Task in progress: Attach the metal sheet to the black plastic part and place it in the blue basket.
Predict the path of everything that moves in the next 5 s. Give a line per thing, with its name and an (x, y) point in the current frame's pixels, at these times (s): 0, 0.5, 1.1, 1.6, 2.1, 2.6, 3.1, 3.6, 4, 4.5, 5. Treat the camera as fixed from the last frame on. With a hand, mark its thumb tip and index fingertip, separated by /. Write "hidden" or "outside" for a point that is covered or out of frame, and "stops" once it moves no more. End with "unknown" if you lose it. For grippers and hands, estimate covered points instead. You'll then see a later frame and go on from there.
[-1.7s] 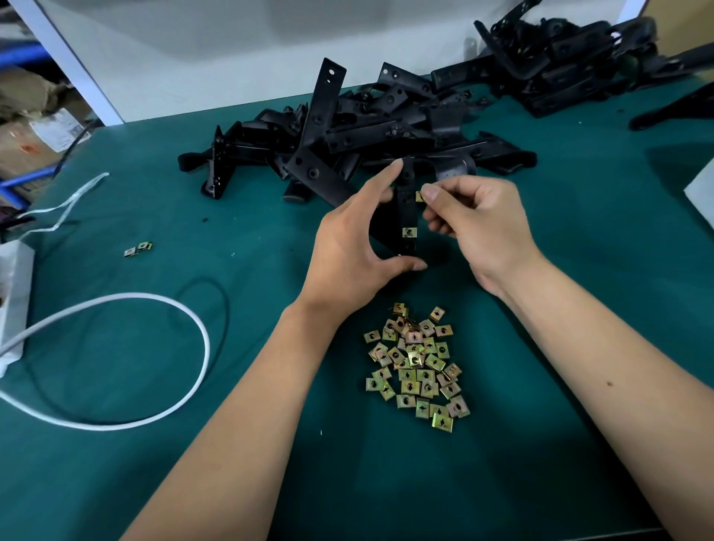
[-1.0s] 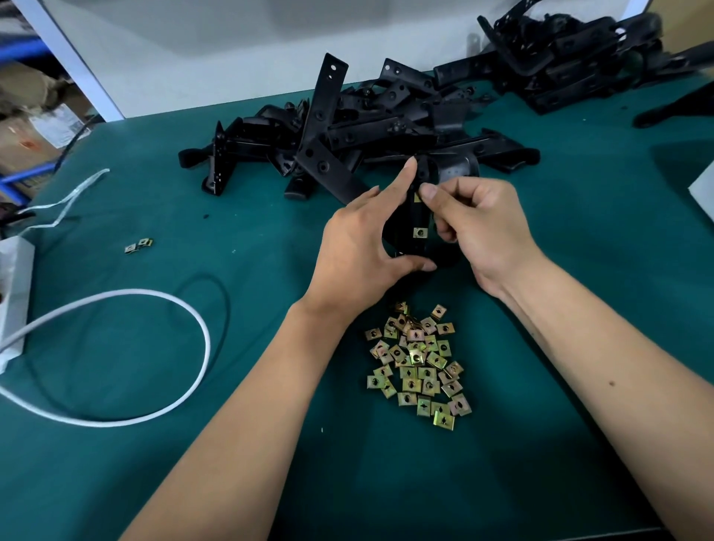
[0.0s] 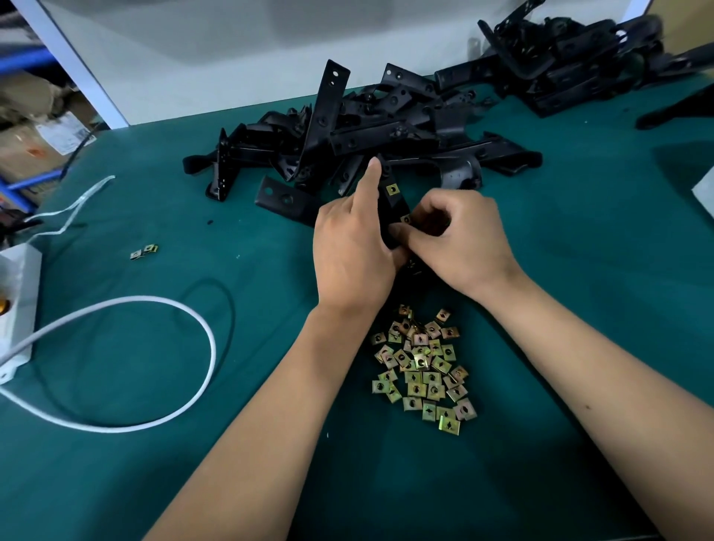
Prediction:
black plastic bracket: (387, 210) (407, 216) outside outside outside hidden hidden hidden hidden hidden hidden
black plastic bracket: hidden hidden hidden hidden hidden hidden hidden (394, 108) (400, 91) (302, 195) (326, 237)
small brass metal clip: (393, 190) (410, 197) hidden hidden hidden hidden hidden hidden hidden hidden hidden
small brass metal clip: hidden hidden (405, 260) (405, 260) (405, 260) (405, 260) (405, 260) (405, 260) (405, 260) (414, 255) (423, 250)
left hand: (394, 243)/(360, 166) (393, 247)/(380, 174) outside outside outside outside (343, 215)/(350, 204) (318, 216)/(323, 208) (337, 197)/(342, 198) (310, 187)/(303, 189) (329, 186)/(347, 177)
right hand: (390, 224)/(412, 230) (406, 231)/(407, 202) outside outside outside outside (389, 239)/(364, 191) (389, 177)/(354, 129) (409, 110)/(435, 80) (395, 256)/(405, 244) (419, 233)/(416, 232)

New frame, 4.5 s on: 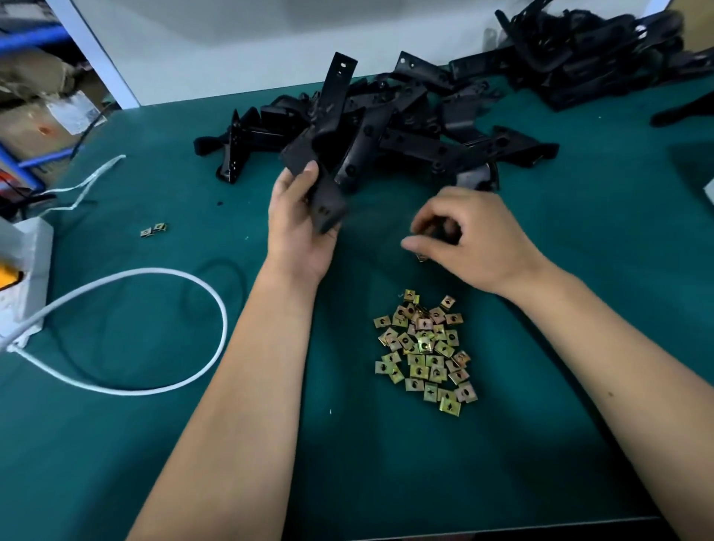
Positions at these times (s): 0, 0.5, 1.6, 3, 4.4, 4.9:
black plastic bracket: (312, 178) (335, 221) (375, 256) (377, 250) (379, 255) (382, 250)
small brass metal clip: (422, 243) (431, 238) (431, 205) (428, 201) (433, 207) (427, 203)
left hand: (321, 170)/(315, 171) (340, 170)/(359, 162) (410, 211)/(424, 189) (412, 208)/(421, 182) (420, 213)/(429, 178) (412, 209)/(419, 179)
right hand: (402, 242)/(414, 231) (427, 221)/(425, 220) (429, 196)/(438, 198) (428, 201)/(433, 211) (434, 210)/(441, 216) (427, 201)/(441, 215)

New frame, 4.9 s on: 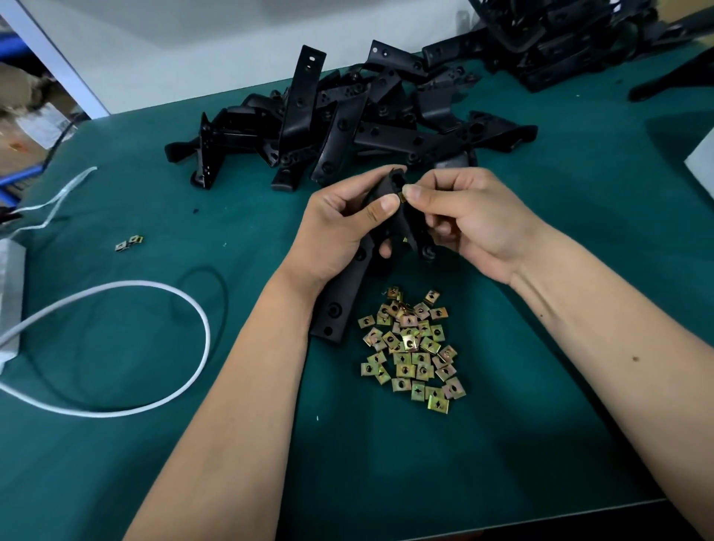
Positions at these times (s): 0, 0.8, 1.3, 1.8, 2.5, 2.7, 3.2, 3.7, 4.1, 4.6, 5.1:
black plastic bracket: (363, 248) (358, 226) (342, 210) (347, 213) (349, 212) (348, 211) (358, 233) (354, 238) (359, 240) (399, 237) outside
small brass metal clip: (403, 196) (377, 167) (352, 171) (366, 175) (367, 175) (363, 171) (365, 172) (362, 175) (366, 178) hidden hidden
small brass metal clip: hidden (410, 239) (408, 209) (401, 194) (395, 195) (389, 195) (392, 196) (389, 200) (392, 203) hidden hidden
left hand: (389, 203)/(395, 172) (365, 179)/(369, 170) (384, 210)/(355, 190) (393, 217)/(368, 186) (395, 217)/(369, 189) (393, 212)/(365, 184) (365, 185)/(359, 186) (361, 186)/(355, 172) (365, 189)/(360, 172) (426, 165)/(418, 161) outside
right hand: (403, 195)/(418, 209) (425, 170)/(411, 202) (410, 205)/(406, 206) (402, 191)/(399, 180) (408, 184)/(397, 190) (414, 182)/(393, 191) (380, 212)/(389, 187) (376, 209)/(383, 204) (378, 211)/(387, 211) (429, 204)/(443, 211) outside

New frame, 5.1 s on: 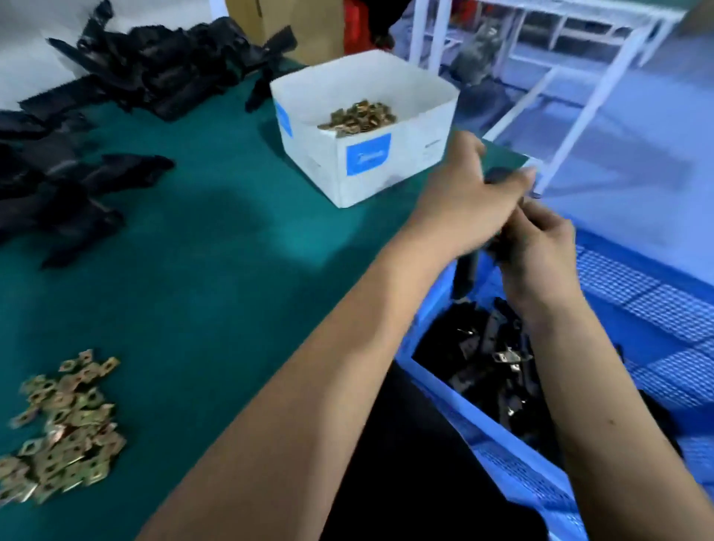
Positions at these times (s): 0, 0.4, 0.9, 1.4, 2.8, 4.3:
black plastic bracket: (485, 245) (527, 356) hidden hidden hidden hidden
small brass metal clip: hidden hidden hidden hidden (26, 387) outside
left hand: (526, 170)/(485, 160) (535, 331)/(504, 327) (540, 183)/(534, 197) outside/(20, 242) outside outside
right hand: (489, 204)/(490, 220) (535, 345)/(546, 361) (513, 226)/(507, 232) (71, 296)/(58, 288) (29, 388)/(11, 381) outside

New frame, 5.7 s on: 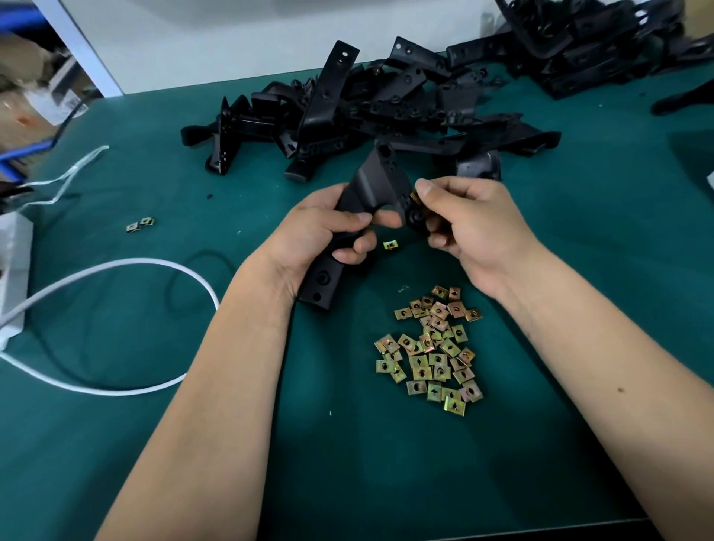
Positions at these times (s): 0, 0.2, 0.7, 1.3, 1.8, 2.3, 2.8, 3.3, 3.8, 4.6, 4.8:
black plastic bracket: (351, 212) (354, 210) (357, 206) (321, 202) (334, 209) (340, 236) (352, 244) stops
small brass metal clip: (414, 196) (415, 197) (408, 190) (360, 161) (373, 174) (386, 202) (406, 226) (411, 233) (409, 229) (405, 229) hidden
small brass metal clip: (390, 244) (390, 244) (390, 244) (388, 245) (415, 194) (414, 187) (406, 189) (403, 194) (398, 194) stops
left hand: (365, 224)/(385, 202) (368, 225)/(388, 202) (368, 218)/(386, 197) (334, 182)/(336, 183) (349, 201)/(349, 172) (365, 183)/(359, 189) (389, 202)/(383, 192) (395, 208)/(392, 196) stops
right hand: (417, 189)/(416, 200) (416, 195)/(421, 202) (422, 180)/(418, 213) (379, 254)/(381, 243) (425, 194)/(412, 191) (415, 194)/(416, 185) (414, 198)/(403, 176) (408, 195)/(405, 184) (416, 190)/(407, 181) (414, 190)/(395, 199) (413, 189)/(397, 201)

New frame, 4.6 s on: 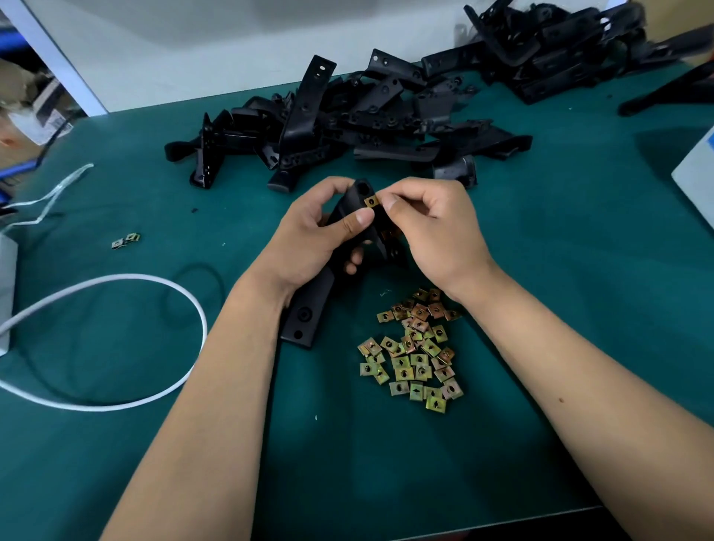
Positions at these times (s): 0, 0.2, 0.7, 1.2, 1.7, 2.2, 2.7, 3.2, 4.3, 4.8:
black plastic bracket: (338, 251) (337, 251) (344, 247) outside outside hidden hidden hidden hidden hidden
black plastic bracket: (305, 108) (305, 108) (305, 108) (305, 108) (305, 108) (305, 108) (305, 108) (305, 108) (310, 136) (238, 202)
small brass metal clip: (371, 201) (371, 202) (365, 185) hidden hidden hidden hidden hidden hidden hidden
left hand: (371, 213)/(368, 202) (371, 213)/(370, 202) (358, 187)/(357, 194) outside outside outside outside (225, 197)/(240, 194) (332, 165)/(337, 168) (281, 187)/(283, 183)
right hand: (391, 197)/(374, 206) (391, 196)/(376, 208) (374, 215)/(380, 215) outside outside outside (692, 252)/(682, 261) (305, 227)/(282, 177) (346, 206)/(298, 191) (400, 301)/(389, 284)

